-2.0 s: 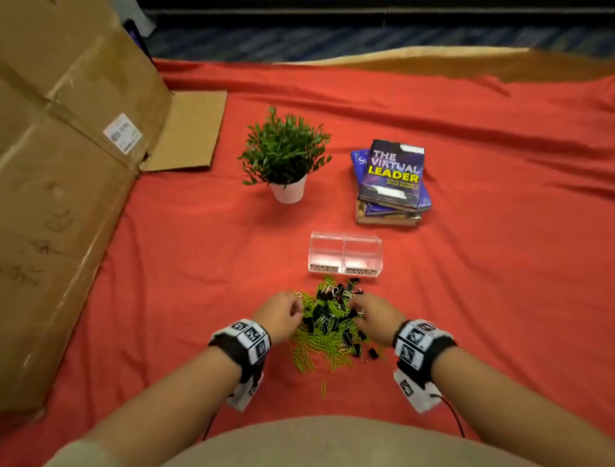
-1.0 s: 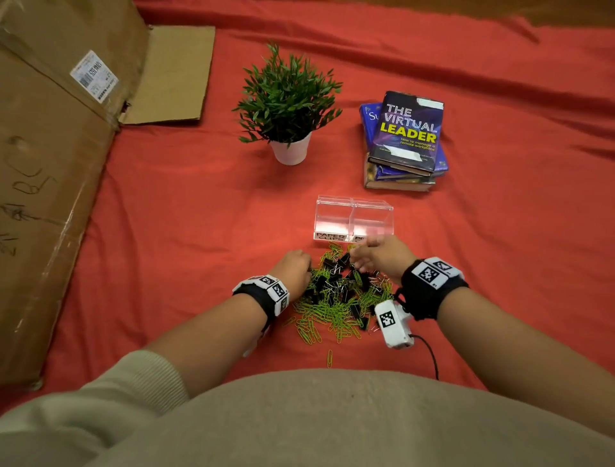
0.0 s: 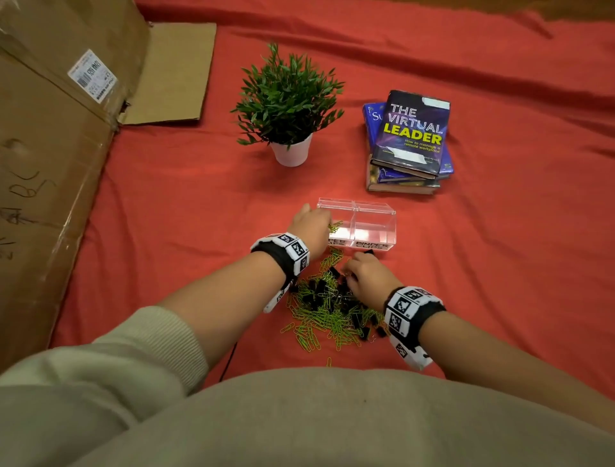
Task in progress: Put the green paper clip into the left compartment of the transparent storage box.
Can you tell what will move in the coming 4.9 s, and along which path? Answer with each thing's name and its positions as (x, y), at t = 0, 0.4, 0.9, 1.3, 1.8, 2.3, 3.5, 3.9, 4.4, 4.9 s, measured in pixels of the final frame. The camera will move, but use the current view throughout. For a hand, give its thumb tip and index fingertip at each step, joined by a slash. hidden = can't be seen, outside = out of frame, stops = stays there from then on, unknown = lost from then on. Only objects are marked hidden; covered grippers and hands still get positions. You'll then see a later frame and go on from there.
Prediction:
green paper clip: hidden hidden (326, 275) (331, 228) hidden hidden hidden hidden hidden hidden
small bunch of green paper clips: hidden hidden hidden hidden hidden hidden (343, 238) (336, 223) hidden hidden
small bunch of green paper clips: hidden hidden hidden hidden hidden hidden hidden (317, 259) (336, 227) hidden
left hand: (323, 225)/(329, 223) (294, 264)/(291, 256) (315, 276)/(312, 264) (313, 275)/(324, 267) (307, 275)/(312, 267) (298, 300)/(301, 296) (309, 309)/(309, 304) (316, 260)/(316, 260) (332, 228)/(331, 221) (310, 332)/(296, 301)
right hand: (349, 275)/(341, 268) (323, 268)/(329, 243) (333, 276)/(333, 274) (340, 230)/(341, 236) (328, 305)/(325, 295) (325, 317)/(326, 307) (341, 245)/(345, 253) (339, 222)/(338, 218) (343, 313)/(334, 301) (329, 332)/(340, 319)

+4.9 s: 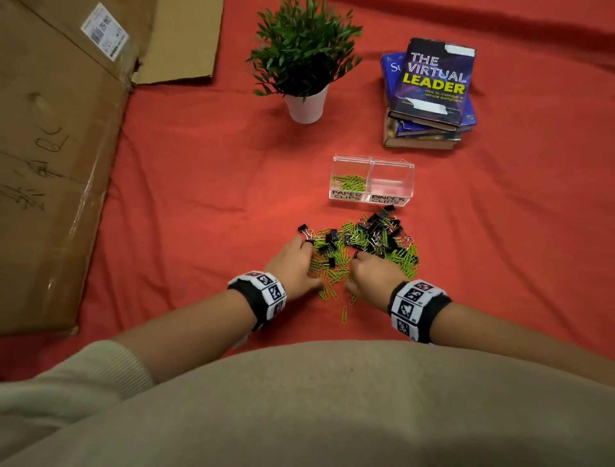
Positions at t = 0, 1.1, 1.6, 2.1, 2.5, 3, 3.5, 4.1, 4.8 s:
small bunch of green paper clips: hidden (346, 213) (351, 176) hidden hidden hidden hidden hidden hidden
small bunch of green paper clips: hidden hidden (330, 239) (337, 224) (346, 172) hidden hidden hidden hidden
left hand: (326, 282)/(313, 254) (312, 266)/(307, 256) (327, 240)/(323, 235) (338, 222)/(335, 219) (344, 172)/(342, 168) (317, 227)/(319, 220) (319, 255)/(323, 244) (324, 254)/(321, 228) (324, 249)/(318, 239)
right hand: (345, 282)/(355, 271) (346, 213)/(348, 215) (354, 176)/(353, 168) (364, 218)/(368, 223) (357, 234)/(353, 225) (350, 240)/(349, 234) (352, 235)/(352, 231) (335, 268)/(341, 226) (338, 258)/(345, 250)

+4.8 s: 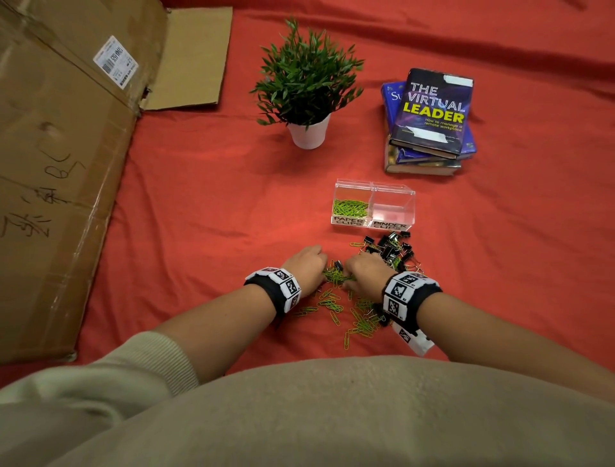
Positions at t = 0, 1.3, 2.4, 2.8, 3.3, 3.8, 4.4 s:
black binder clip: hidden hidden hidden hidden (320, 260) (339, 240) hidden
left hand: (326, 275)/(320, 264) (346, 199)/(345, 196) (313, 281)/(313, 266) (308, 280)/(316, 278) (324, 251)/(326, 248) (337, 233)/(340, 231) (345, 201)/(352, 197)
right hand: (341, 284)/(347, 276) (363, 238)/(358, 239) (332, 288)/(328, 271) (335, 285)/(330, 282) (359, 206)/(357, 202) (335, 241)/(343, 254) (371, 245)/(365, 246)

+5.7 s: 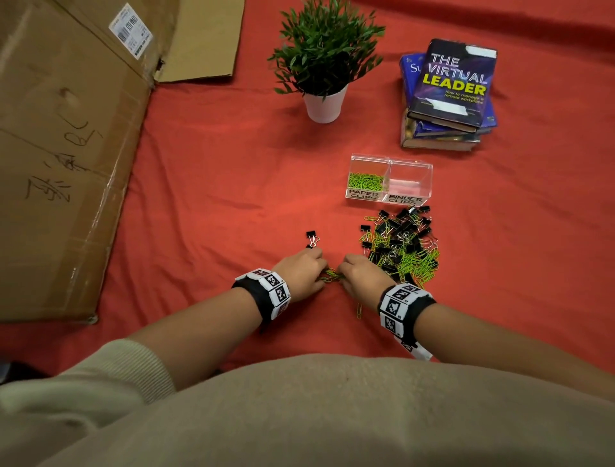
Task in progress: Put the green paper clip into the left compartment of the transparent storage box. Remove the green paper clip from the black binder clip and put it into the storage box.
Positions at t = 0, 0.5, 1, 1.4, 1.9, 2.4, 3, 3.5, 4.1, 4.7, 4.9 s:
small bunch of green paper clips: (333, 274) (349, 243) (370, 170) hidden hidden hidden hidden hidden hidden hidden hidden
small bunch of green paper clips: hidden hidden hidden hidden hidden hidden hidden hidden hidden (389, 271) (399, 262)
left hand: (324, 279)/(320, 269) (320, 274)/(317, 270) (324, 261)/(322, 259) (353, 189)/(355, 188) (359, 191)/(359, 182) (328, 284)/(315, 268) (321, 280)/(321, 273) (340, 257)/(344, 263) (363, 300)/(367, 288) (353, 293)/(360, 283) (356, 293)/(358, 284)
right hand: (344, 278)/(342, 272) (348, 250)/(350, 248) (371, 171)/(373, 171) (388, 188)/(382, 190) (368, 251)/(364, 247) (338, 286)/(333, 275) (352, 269)/(344, 262) (396, 265)/(389, 275) (388, 315)/(387, 300) (393, 275)/(397, 283) (400, 265)/(402, 268)

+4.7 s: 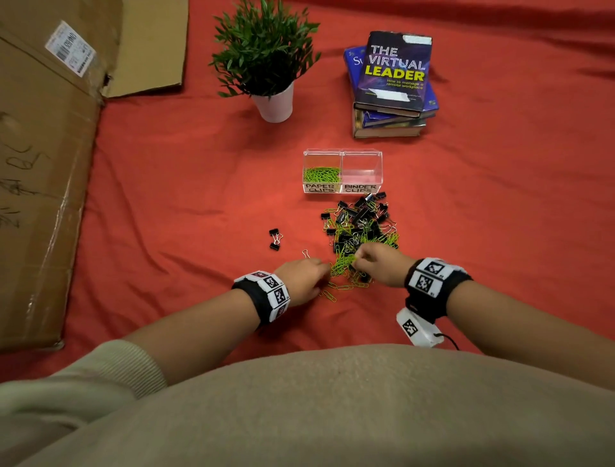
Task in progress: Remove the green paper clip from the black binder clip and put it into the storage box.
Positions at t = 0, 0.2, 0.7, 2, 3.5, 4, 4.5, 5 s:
small bunch of green paper clips: (350, 259) (356, 248) (365, 253) (346, 171) hidden hidden hidden hidden
left hand: (319, 285)/(325, 274) (322, 284)/(324, 276) (319, 269)/(316, 265) (324, 272)/(321, 261) (330, 270)/(323, 260) (316, 275)/(317, 264) (322, 242)/(324, 248) (341, 262)/(335, 251)
right hand: (353, 262)/(359, 269) (359, 252)/(360, 254) (350, 249)/(350, 250) (327, 178)/(333, 184) (345, 264)/(345, 261) (342, 253)/(345, 255) (397, 253)/(384, 239) (386, 252)/(385, 249)

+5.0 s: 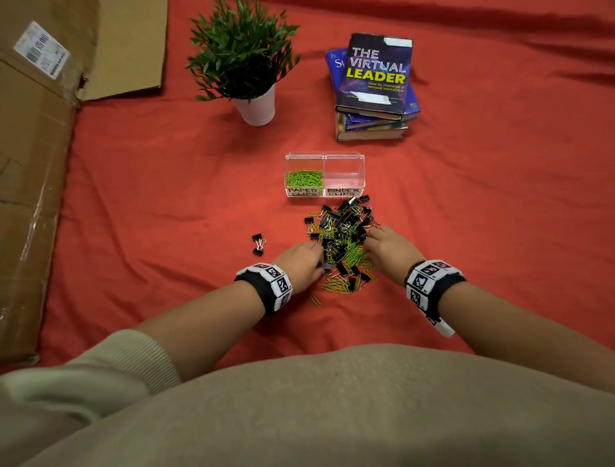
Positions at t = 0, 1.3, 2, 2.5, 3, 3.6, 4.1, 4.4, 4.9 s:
small bunch of green paper clips: hidden (354, 251) (351, 246) (334, 193) (300, 166) hidden hidden hidden hidden
left hand: (325, 266)/(319, 255) (305, 245)/(315, 244) (323, 254)/(312, 245) (309, 251)/(308, 251) (289, 221)/(294, 225) (301, 173)/(314, 170) (325, 277)/(326, 271) (317, 297)/(318, 288) (319, 272)/(328, 268)
right hand: (369, 255)/(369, 253) (354, 256)/(352, 243) (352, 244)/(355, 247) (334, 191)/(328, 187) (304, 168)/(299, 168) (340, 221)/(329, 222) (360, 258)/(350, 262) (369, 271)/(361, 250) (366, 274)/(366, 266)

